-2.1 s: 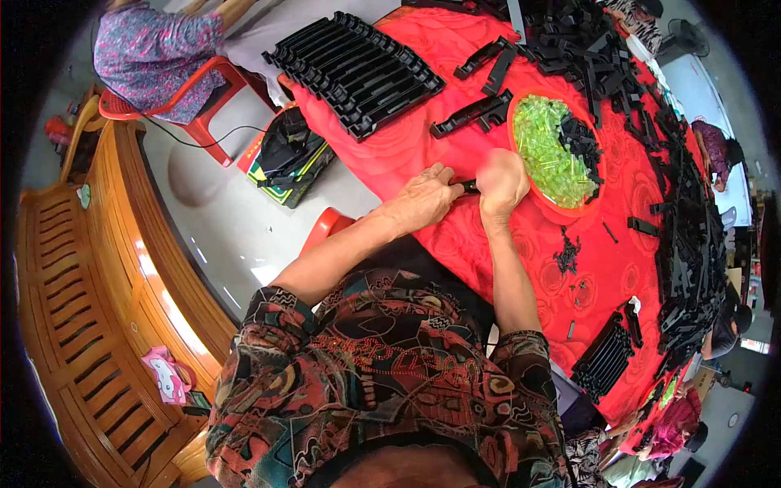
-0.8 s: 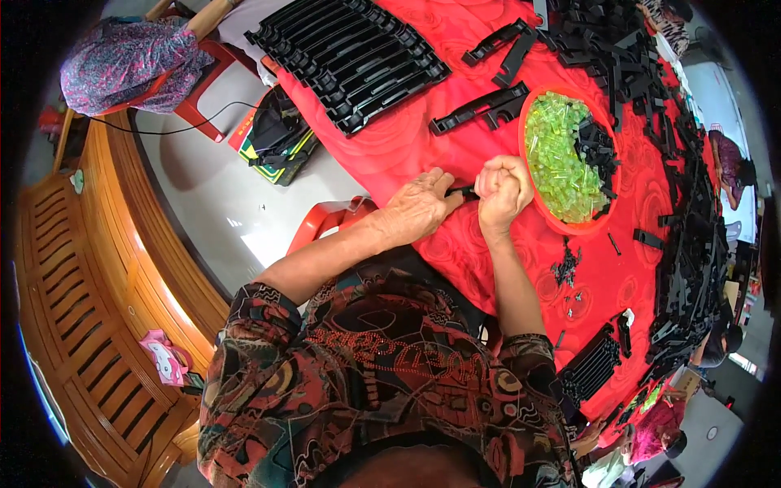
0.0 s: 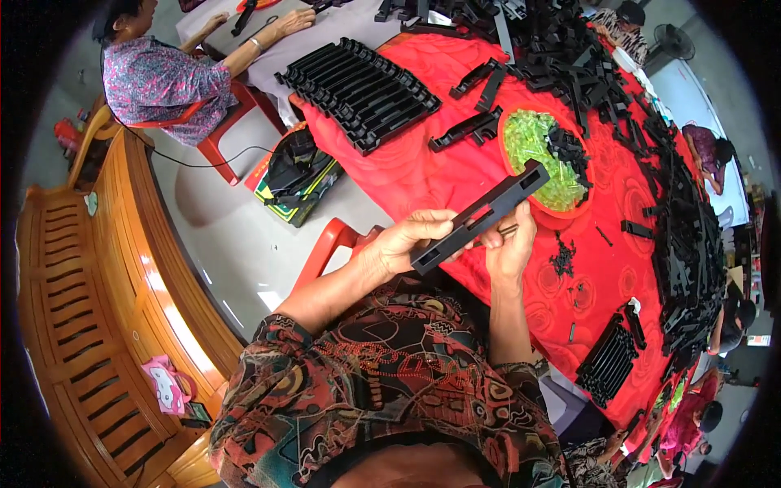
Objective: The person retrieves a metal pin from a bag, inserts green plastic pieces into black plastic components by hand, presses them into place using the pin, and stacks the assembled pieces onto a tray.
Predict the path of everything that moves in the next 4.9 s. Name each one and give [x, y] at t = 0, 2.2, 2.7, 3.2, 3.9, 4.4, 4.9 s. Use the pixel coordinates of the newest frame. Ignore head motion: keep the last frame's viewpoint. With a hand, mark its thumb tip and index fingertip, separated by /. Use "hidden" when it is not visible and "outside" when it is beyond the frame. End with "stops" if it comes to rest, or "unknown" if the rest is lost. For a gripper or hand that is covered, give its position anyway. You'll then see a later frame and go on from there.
black plastic level frame: [480, 216] [456, 233] [463, 209] hidden hidden hidden [470, 210]
pink Hello Kitty bag: [165, 384] [165, 384] [165, 384] [165, 384] [165, 384] [166, 388] [148, 310]
slim brass-colored stick tool: [509, 229] hidden hidden hidden [357, 196] [375, 197] [391, 206]
left hand: [445, 218]/[467, 222] [444, 249]/[445, 223] [377, 270]/[377, 253] [340, 259]/[331, 233] [199, 367]/[187, 369] [174, 370]/[171, 373] [93, 336]/[89, 332]
right hand: [528, 201]/[502, 199] [478, 200]/[475, 207] [457, 163]/[486, 157] [422, 194]/[427, 191] [369, 189]/[372, 182] [388, 189]/[392, 185] [400, 200]/[398, 192]

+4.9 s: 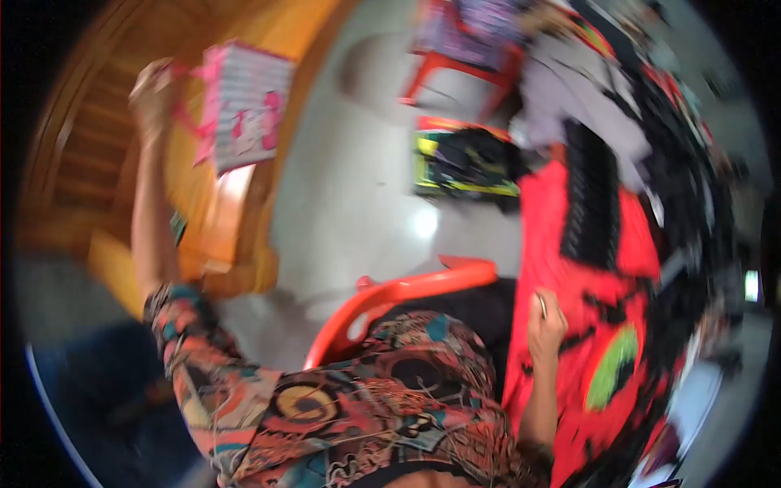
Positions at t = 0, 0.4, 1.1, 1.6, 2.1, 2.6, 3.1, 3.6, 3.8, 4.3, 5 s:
pink Hello Kitty bag: [244, 107] [471, 150] [649, 411] [596, 385] [569, 380] [570, 368] [572, 369] [580, 377] [577, 376] [573, 372] [563, 370]
slim brass-colored stick tool: [541, 305] [585, 367] [572, 421] stops
left hand: [171, 66]/[171, 57] [457, 39]/[471, 24] [661, 366]/[668, 357] [636, 356]/[653, 343] [622, 370]/[646, 363] [611, 369]/[636, 363] [589, 352]/[611, 347] [606, 332]/[628, 323] [597, 347]/[619, 340] [582, 357]/[602, 350] [599, 361]/[616, 352]
right hand: [538, 299]/[541, 291] [583, 372]/[586, 364] [591, 424]/[593, 424] [547, 382]/[549, 375] [529, 319]/[527, 311] [513, 298]/[512, 282] [529, 305]/[529, 293] [536, 313]/[535, 303] [549, 310]/[543, 300] [542, 308]/[545, 303] [507, 275]/[509, 273]

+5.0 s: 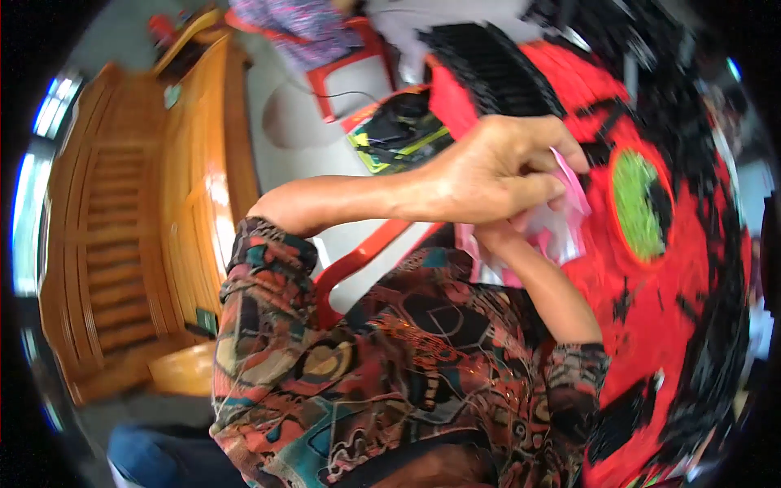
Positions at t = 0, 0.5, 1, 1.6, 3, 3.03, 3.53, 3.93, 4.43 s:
black plastic level frame: hidden hidden hidden [567, 216] [561, 211] [561, 210] [558, 233] [549, 235] [519, 256]
pink Hello Kitty bag: [531, 226] [341, 121] [199, 220] [196, 262] stops
thin metal pin: hidden hidden hidden [546, 261] [602, 236] [602, 232] [592, 240] [609, 241] [540, 252]
green plastic vial: hidden hidden hidden hidden [560, 214] [560, 212] [566, 238] [550, 237] [520, 256]
left hand: [555, 186]/[574, 166] [322, 70]/[319, 59] [190, 227]/[186, 223] [246, 173]/[245, 162] [560, 234]/[573, 218] [559, 230]/[571, 214] [535, 204]/[542, 220] [539, 242]/[551, 229] [511, 261]/[513, 259]
right hand: [464, 191]/[469, 189] [462, 178]/[455, 164] [530, 228]/[539, 208] [551, 265]/[556, 258] [584, 251]/[600, 241] [582, 249]/[602, 238] [596, 260]/[606, 238] [613, 251]/[622, 232] [549, 256]/[558, 254]

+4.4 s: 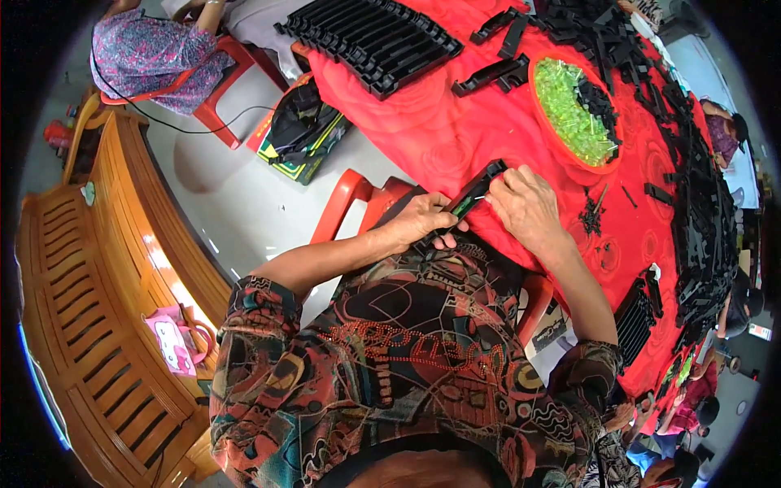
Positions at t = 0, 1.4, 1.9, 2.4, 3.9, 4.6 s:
black plastic level frame: [461, 207] [469, 204] [465, 206] [467, 206] [463, 141] [491, 195]
thin metal pin: [481, 198] hidden [478, 198] hidden hidden [549, 189]
green plastic vial: [463, 207] hidden [469, 208] hidden [470, 141] [492, 191]
left hand: [455, 217]/[456, 212] [467, 218]/[451, 216] [462, 215]/[453, 219] [463, 217]/[453, 217] [476, 157]/[483, 156] [426, 147]/[434, 157]
right hand: [492, 198]/[501, 192] [490, 209]/[491, 203] [489, 201]/[497, 199] [488, 206]/[494, 201] [479, 207]/[500, 185] [553, 219]/[551, 202]

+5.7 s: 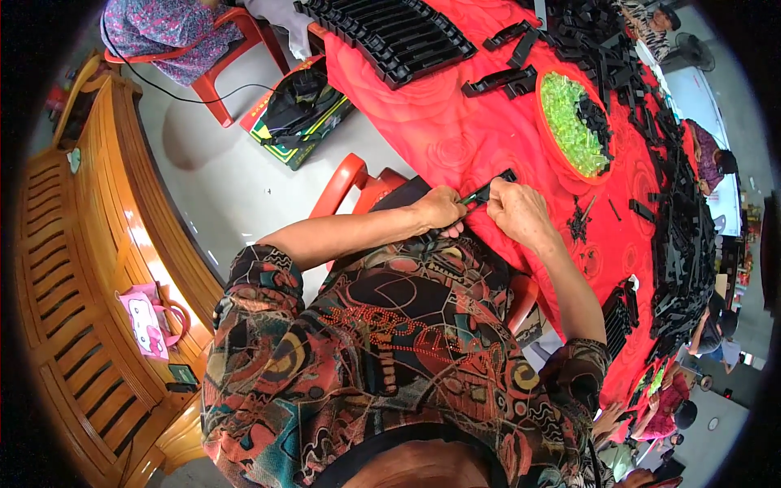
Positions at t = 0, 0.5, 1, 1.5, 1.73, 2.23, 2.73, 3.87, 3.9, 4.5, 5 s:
right hand: [495, 200]/[501, 199] [490, 200]/[495, 196] [493, 203]/[501, 201] [493, 192]/[498, 193] [488, 194]/[492, 194] [482, 184]/[488, 184] [494, 203]/[501, 206] stops

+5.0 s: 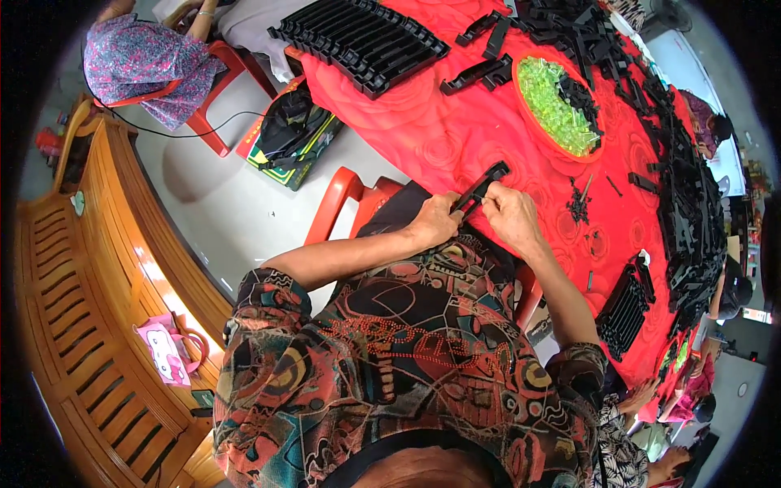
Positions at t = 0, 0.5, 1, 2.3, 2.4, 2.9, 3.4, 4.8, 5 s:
black plastic level frame: [465, 203] [463, 203] [462, 201] [462, 200] [461, 196] [461, 197] [468, 203] [458, 192] [448, 141]
thin metal pin: [477, 198] [475, 193] hidden hidden hidden [500, 183] hidden hidden hidden
green plastic vial: [467, 205] [462, 202] [463, 198] [463, 197] [460, 194] [451, 200] [456, 206] [468, 212] [479, 202]
left hand: [460, 213]/[463, 210] [458, 213]/[463, 213] [463, 204]/[458, 213] [463, 202]/[453, 196] [460, 200]/[447, 185] [452, 200]/[449, 188] [457, 215]/[457, 201] [444, 199]/[455, 183] [433, 144]/[443, 125]
right hand: [487, 199]/[492, 201] [486, 194]/[491, 193] [480, 190]/[483, 189] [476, 193]/[482, 189] [473, 195]/[480, 191] [502, 191]/[505, 189] [504, 199]/[506, 196] [472, 214]/[484, 208] [485, 206]/[494, 204]

